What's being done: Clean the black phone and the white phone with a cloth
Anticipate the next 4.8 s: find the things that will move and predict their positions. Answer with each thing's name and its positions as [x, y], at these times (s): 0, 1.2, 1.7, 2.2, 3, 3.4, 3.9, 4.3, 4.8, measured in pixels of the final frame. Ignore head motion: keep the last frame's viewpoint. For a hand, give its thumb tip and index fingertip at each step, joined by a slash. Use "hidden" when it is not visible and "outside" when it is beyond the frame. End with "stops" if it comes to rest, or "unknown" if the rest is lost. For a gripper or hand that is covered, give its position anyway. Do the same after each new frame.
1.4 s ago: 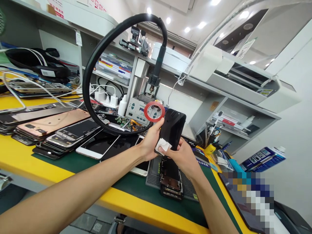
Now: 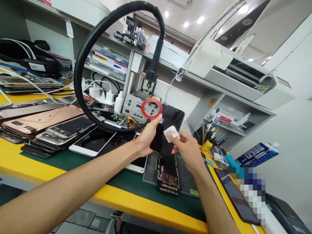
black phone: [167, 130] [166, 131] [166, 129] [165, 129] [164, 128] [169, 130] [167, 127] [173, 134] [174, 136]
small white cloth: [171, 134] [178, 133] [172, 139] [174, 139] [171, 140] [173, 130] [162, 137] [177, 127] [170, 132]
left hand: [164, 116]/[179, 128] [163, 117]/[177, 129] [161, 116]/[174, 125] [161, 115]/[174, 123] [160, 115]/[174, 124] [164, 117]/[177, 124] [162, 116]/[177, 122] [170, 121]/[186, 130] [171, 122]/[186, 132]
right hand: [169, 134]/[173, 140] [174, 133]/[173, 136] [169, 138]/[170, 132] [171, 138]/[171, 132] [167, 139]/[171, 135] [170, 130]/[175, 141] [158, 138]/[165, 135] [171, 127]/[172, 133] [165, 132]/[173, 129]

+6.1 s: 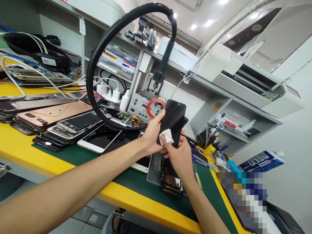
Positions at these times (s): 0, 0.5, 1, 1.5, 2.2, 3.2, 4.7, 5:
small white cloth: [166, 136] [178, 139] [175, 138] [179, 142] [178, 139] [177, 139] [175, 150] [162, 144]
right hand: [162, 136]/[169, 137] [174, 135]/[171, 134] [171, 136]/[173, 143] [173, 139]/[173, 143] [175, 138]/[173, 143] [179, 137]/[181, 132] [174, 146]/[169, 149] [161, 142]/[165, 144]

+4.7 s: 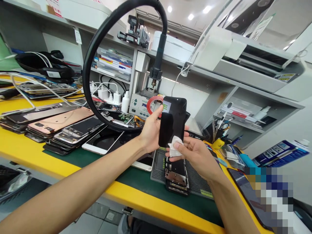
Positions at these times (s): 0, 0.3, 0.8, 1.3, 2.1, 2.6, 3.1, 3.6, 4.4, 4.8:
black phone: [173, 122] [172, 123] [169, 124] [174, 127] [175, 132] [175, 134] [175, 134] [177, 137] [178, 138] [179, 141]
small white cloth: [175, 146] [163, 141] [176, 136] [175, 131] [179, 130] [168, 134] [178, 131] [188, 128] stops
left hand: [163, 107]/[187, 120] [161, 108]/[185, 118] [158, 105]/[182, 114] [164, 109]/[188, 121] [170, 113]/[187, 120] [171, 114]/[185, 120] [172, 114]/[187, 121] [173, 115]/[188, 118] [177, 118]/[190, 118] [182, 121]/[195, 126]
right hand: [173, 142]/[169, 146] [161, 139]/[167, 141] [174, 132]/[170, 140] [174, 129]/[171, 135] [178, 131]/[172, 138] [167, 133]/[168, 131] unknown

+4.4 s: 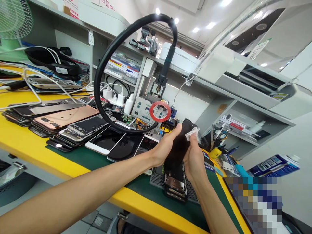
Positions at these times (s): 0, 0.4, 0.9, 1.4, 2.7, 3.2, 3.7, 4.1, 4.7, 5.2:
black phone: [180, 144] [181, 147] [181, 145] [177, 139] [172, 134] [173, 133] [172, 134] [173, 135] stops
small white cloth: [192, 133] [191, 133] [194, 132] [186, 135] [174, 153] [171, 155] [169, 149] [168, 150] [170, 157] [165, 151]
left hand: [181, 125]/[193, 126] [186, 128]/[198, 135] [185, 127]/[194, 133] [176, 118]/[187, 124] [167, 112]/[185, 126] [166, 111]/[183, 125] [165, 112]/[185, 129] [168, 114]/[188, 133] [169, 114]/[185, 128] [170, 114]/[185, 128]
right hand: [191, 131]/[180, 131] [189, 132]/[178, 134] [194, 131]/[185, 128] [186, 133]/[176, 132] [173, 147]/[168, 137] [170, 151]/[168, 140] [170, 146]/[166, 145] [169, 146]/[167, 148] [169, 152]/[168, 147] [164, 147]/[164, 146]

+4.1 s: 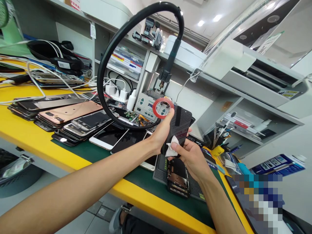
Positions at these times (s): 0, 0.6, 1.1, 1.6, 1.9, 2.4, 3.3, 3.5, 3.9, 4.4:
small white cloth: [172, 147] [174, 153] [169, 147] [167, 150] [169, 148] stops
right hand: [173, 143]/[171, 144] [174, 148]/[171, 143] [168, 144]/[168, 143] [165, 147]/[168, 143] [169, 143]/[170, 145] stops

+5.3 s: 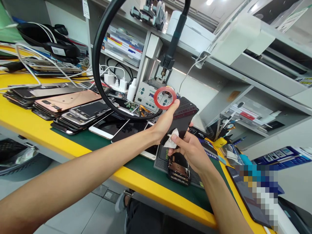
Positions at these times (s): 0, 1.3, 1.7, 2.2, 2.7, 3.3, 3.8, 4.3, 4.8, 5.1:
black phone: [180, 122] [179, 122] [179, 122] [180, 122] [180, 122] [180, 124] [183, 126] [189, 131] [188, 142] [191, 143]
small white cloth: [172, 139] [171, 139] [171, 139] [170, 139] [170, 140] [179, 129] [182, 126] [193, 124] [204, 117] [210, 121]
left hand: [178, 100]/[194, 117] [179, 101]/[194, 116] [179, 101]/[194, 113] [179, 101]/[193, 113] [179, 100]/[193, 116] [180, 102]/[195, 115] [184, 105]/[197, 117] [190, 108]/[204, 123] [194, 122]/[201, 131] [197, 122]/[206, 135]
right hand: [173, 135]/[172, 138] [171, 135]/[171, 140] [172, 136]/[171, 139] [171, 135]/[171, 139] [171, 136]/[171, 139] [180, 127]/[172, 137] [184, 125]/[184, 135] [199, 122]/[197, 125] [211, 117]/[207, 131] [217, 118]/[205, 129]

